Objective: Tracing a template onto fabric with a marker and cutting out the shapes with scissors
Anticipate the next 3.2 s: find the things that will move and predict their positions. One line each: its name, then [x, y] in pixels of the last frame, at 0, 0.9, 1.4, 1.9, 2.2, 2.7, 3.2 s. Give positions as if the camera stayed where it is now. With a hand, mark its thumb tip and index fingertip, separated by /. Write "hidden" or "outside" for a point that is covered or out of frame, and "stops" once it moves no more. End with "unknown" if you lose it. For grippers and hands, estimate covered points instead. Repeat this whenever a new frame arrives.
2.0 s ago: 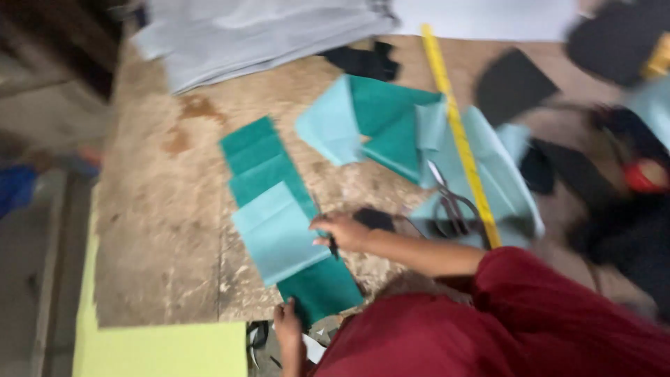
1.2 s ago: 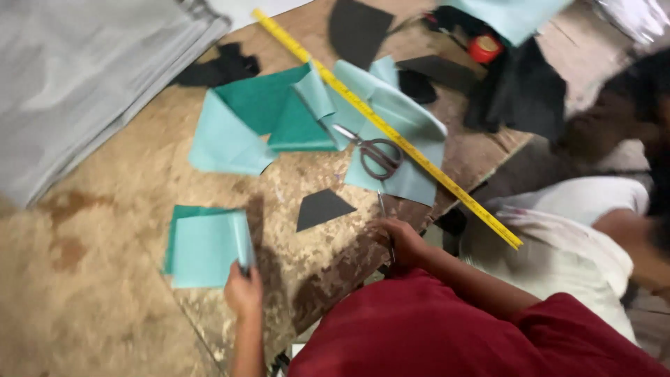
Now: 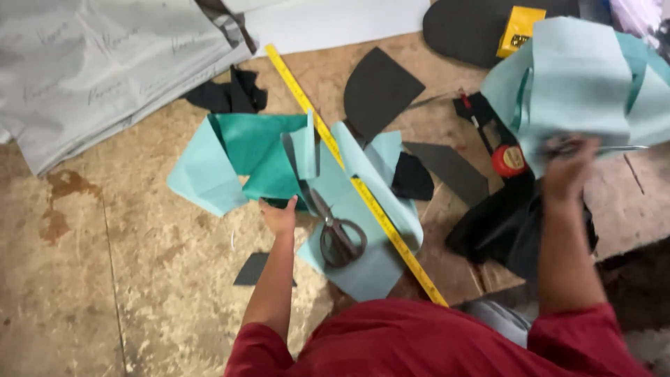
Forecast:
large teal fabric sheet: [298, 178] [175, 169] [182, 226] [216, 208] stops
yellow ruler: [356, 176] [356, 176] [303, 187] [331, 179] [339, 183] [317, 158] [317, 158]
black marker pen: [565, 149] [419, 182] [397, 206] [416, 172] [406, 159] stops
large black foam sheet: [482, 29] [482, 29] [482, 29] [482, 29] [482, 29] [482, 29] outside
left hand: [295, 195]/[257, 198] [12, 187]/outside [19, 341]/[29, 330] [300, 180]/[286, 170] [366, 181]/[359, 166] [363, 184]/[357, 168] [363, 186]/[358, 170]
right hand: [558, 138]/[571, 140] [403, 205]/[403, 198] [384, 228]/[387, 222] [418, 189]/[414, 175] [440, 98]/[439, 92] [464, 40]/[448, 60] [474, 9]/[462, 17]

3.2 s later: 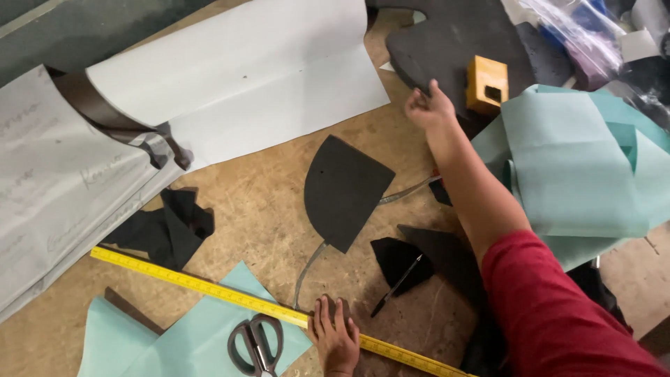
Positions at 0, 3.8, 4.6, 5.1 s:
large teal fabric sheet: [194, 340] [194, 340] [160, 370] outside
yellow ruler: [288, 315] [288, 315] [333, 318] [327, 305]
large black foam sheet: [455, 50] [401, 109] stops
left hand: [351, 318]/[340, 299] [351, 304]/[340, 289] outside outside
right hand: [431, 80]/[420, 90] [503, 195]/[499, 181] [364, 329]/[378, 310] [360, 340]/[383, 328]

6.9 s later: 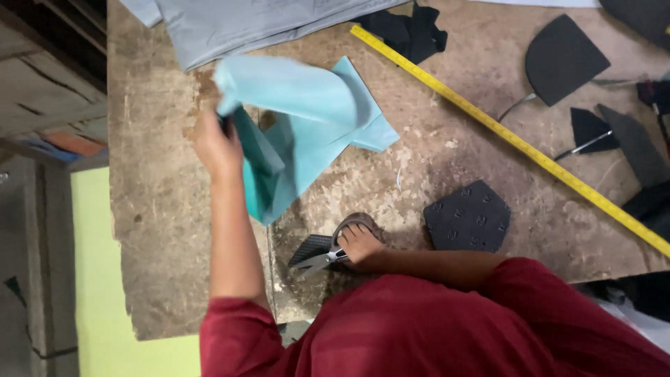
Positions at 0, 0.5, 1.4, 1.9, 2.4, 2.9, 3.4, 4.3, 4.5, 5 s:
large teal fabric sheet: [293, 120] [292, 123] [292, 145] [341, 188] [326, 182] [310, 167] [323, 186] [329, 202] stops
scissors: [337, 251] [341, 260] [342, 253] [564, 154] [605, 138] [619, 162] stops
black checkered template: [467, 219] [467, 219] [467, 219] [467, 219] [467, 219] [467, 219] [460, 242] [389, 243] [386, 246] [380, 252]
left hand: [232, 130]/[218, 105] [296, 156]/[267, 144] [224, 133]/[218, 130] [420, 221]/[401, 204] [380, 220]/[357, 201] [340, 189]/[319, 168] [400, 256]/[378, 238] [363, 274]/[351, 266] [371, 280]/[352, 266] [368, 284]/[346, 272]
right hand: [333, 253]/[342, 243] [342, 257]/[347, 253] [356, 256]/[352, 249] [561, 172]/[586, 161] [595, 140]/[612, 134] [571, 147]/[569, 138] [467, 245]/[447, 207] [422, 245]/[420, 229] [421, 255]/[416, 233] [423, 272]/[409, 239]

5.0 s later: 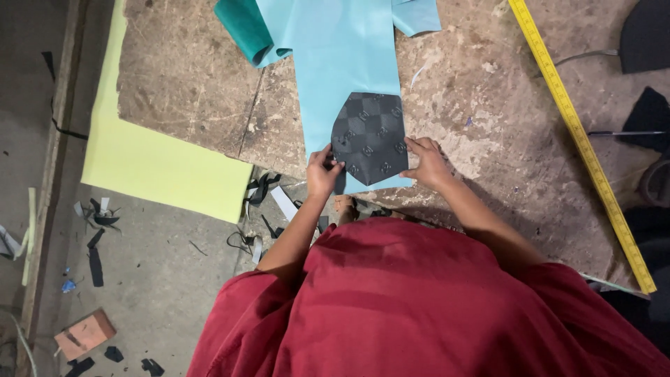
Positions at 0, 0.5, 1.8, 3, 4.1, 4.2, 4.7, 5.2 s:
black marker pen: [625, 133] [625, 133] [625, 133] hidden [415, 172] [442, 151] [342, 159] [309, 129]
small black fabric scrap: [649, 120] [649, 120] [649, 120] [568, 76] [554, 88] stops
left hand: [344, 163]/[330, 144] [343, 161]/[330, 142] [356, 159]/[365, 150] [371, 167]/[378, 120] [363, 148]/[375, 130] [367, 151]/[376, 133] [371, 157]/[372, 135] [380, 146]/[379, 130]
right hand: [399, 176]/[403, 140] [402, 174]/[405, 138] [484, 133]/[485, 125] [566, 96]/[546, 95] [398, 177]/[395, 173] [412, 161]/[409, 155] [339, 175]/[344, 174] [309, 146]/[314, 144]

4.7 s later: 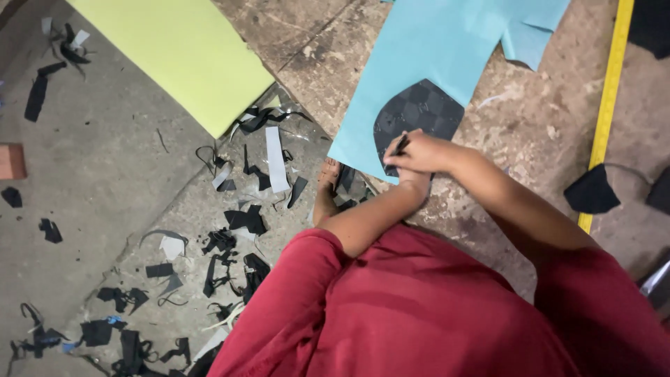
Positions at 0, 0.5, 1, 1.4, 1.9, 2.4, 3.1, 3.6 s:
large teal fabric sheet: [434, 52] [434, 52] [434, 52] [434, 52] [455, 43] [446, 67] [447, 55] [460, 47]
black marker pen: [398, 151] [378, 100] [466, 61] [501, 107] [461, 152] [643, 168] [565, 131] [501, 136]
black checkered template: [418, 126] [418, 126] [418, 126] [418, 126] [409, 164] [592, 93] [478, 139] [442, 122]
left hand: [413, 161]/[425, 142] [421, 155]/[428, 139] [411, 165]/[432, 144] [415, 160]/[428, 145] [396, 156]/[392, 125] [428, 141]/[427, 107] [444, 90]/[455, 60] [411, 47]/[416, 43]
right hand: [389, 164]/[391, 166] [373, 118]/[376, 119] [447, 68]/[447, 65] [479, 106]/[481, 111] [439, 160]/[454, 148] [613, 147]/[630, 159] [537, 147]/[549, 146] [481, 136]/[491, 141]

